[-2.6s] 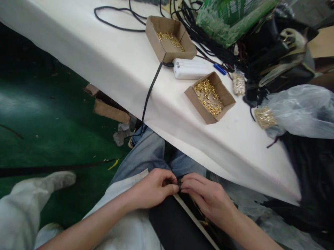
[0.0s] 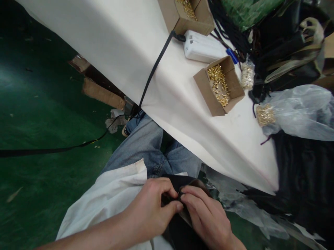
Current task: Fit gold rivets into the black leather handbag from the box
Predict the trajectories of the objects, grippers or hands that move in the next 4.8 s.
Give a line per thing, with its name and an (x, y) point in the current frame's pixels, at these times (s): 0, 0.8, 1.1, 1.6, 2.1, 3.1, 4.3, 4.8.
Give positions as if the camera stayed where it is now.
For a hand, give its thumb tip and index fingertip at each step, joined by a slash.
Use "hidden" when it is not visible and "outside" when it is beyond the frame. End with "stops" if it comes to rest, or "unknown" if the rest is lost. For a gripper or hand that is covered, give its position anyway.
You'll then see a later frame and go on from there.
black leather handbag: (181, 221) (193, 215) (194, 214) (193, 217) (190, 219) (186, 225) (182, 226) (182, 224)
left hand: (181, 206)/(178, 207) (186, 187)/(207, 180) (193, 183)/(207, 180) (193, 185)/(206, 188) (188, 185)/(195, 187) (187, 186)/(193, 194) (177, 202)/(195, 186) (176, 201)/(182, 196)
right hand: (189, 201)/(180, 198) (201, 198)/(194, 200) (205, 195)/(200, 198) (205, 199)/(202, 203) (201, 201)/(196, 204) (192, 196)/(192, 202) (189, 201)/(190, 197) (191, 199)/(193, 194)

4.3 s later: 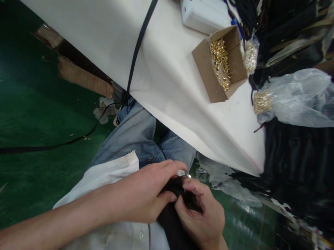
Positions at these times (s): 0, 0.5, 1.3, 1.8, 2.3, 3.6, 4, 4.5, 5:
black leather handbag: (175, 219) (175, 215) (181, 216) (176, 217) (180, 220) (182, 218) (176, 222) (173, 220) (168, 223)
left hand: (170, 195)/(189, 179) (169, 193)/(176, 187) (175, 192)/(175, 190) (170, 190)/(175, 182) (168, 177)/(190, 169) (172, 186)/(188, 177) (152, 192)/(156, 191) (143, 190)/(147, 197) (144, 181)/(143, 192)
right hand: (183, 192)/(184, 188) (185, 190)/(187, 185) (187, 192)/(190, 187) (186, 194)/(182, 194) (180, 178)/(173, 180) (171, 186)/(175, 184) (168, 195)/(171, 187) (169, 193)/(166, 191) (158, 192)/(160, 182)

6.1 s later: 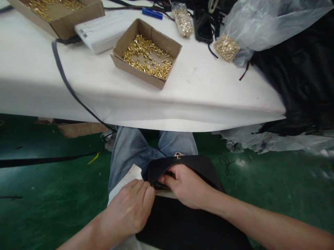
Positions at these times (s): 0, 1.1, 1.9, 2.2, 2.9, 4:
black leather handbag: (185, 212) (188, 207) (187, 206) (187, 206) (187, 211) (194, 215)
left hand: (153, 195)/(152, 205) (148, 201)/(155, 189) (153, 197)/(154, 196) (154, 198)/(152, 198) (150, 184)/(155, 181) (145, 170)/(151, 164)
right hand: (158, 179)/(148, 180) (154, 181)/(147, 184) (146, 180)/(148, 173) (148, 180)/(151, 174) (162, 183)/(158, 185) (166, 178)/(165, 182)

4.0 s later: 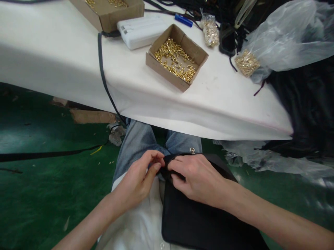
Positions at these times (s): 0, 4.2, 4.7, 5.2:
black leather handbag: (201, 212) hidden (192, 176) (199, 197)
right hand: (175, 175)/(173, 178) outside (193, 102)/(185, 105) (185, 163)/(180, 169)

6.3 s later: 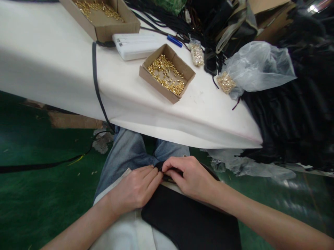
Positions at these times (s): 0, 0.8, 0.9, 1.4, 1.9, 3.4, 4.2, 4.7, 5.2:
black leather handbag: (189, 210) (189, 210) (189, 209) (187, 209) (187, 211) (185, 217) (175, 207) (176, 214) (180, 216)
left hand: (159, 184)/(166, 181) (162, 180)/(166, 178) (162, 180)/(165, 178) (162, 179)/(164, 180) (160, 179)/(164, 180) (141, 180)/(157, 167) (148, 180)/(149, 169) (145, 193)/(150, 174) (134, 199)/(162, 178)
right hand: (170, 172)/(164, 175) (173, 169)/(169, 174) (173, 170)/(169, 175) (175, 172)/(171, 175) (173, 174)/(168, 177) (169, 183)/(168, 187) (215, 196)/(200, 191) (201, 198)/(200, 201) (205, 197)/(204, 198)

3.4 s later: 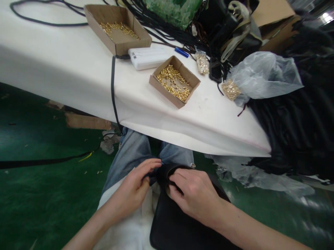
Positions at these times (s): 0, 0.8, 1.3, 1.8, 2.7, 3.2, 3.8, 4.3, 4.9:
black leather handbag: (188, 217) (178, 207) (179, 215) (182, 215) (195, 202) (205, 207) (190, 198) (183, 193) (178, 188)
left hand: (147, 179)/(162, 166) (153, 179)/(154, 169) (150, 192)/(155, 174) (141, 193)/(167, 176) (197, 174)/(194, 176) (192, 191)/(208, 178) (210, 173)/(204, 174) (198, 173)/(201, 173) (190, 163)/(195, 166)
right hand: (173, 183)/(172, 187) (218, 200)/(203, 194) (205, 202)/(203, 205) (208, 200)/(207, 201) (217, 181)/(207, 174) (221, 175)/(208, 172) (217, 164)/(211, 168) (208, 164)/(206, 167) (207, 163)/(203, 166)

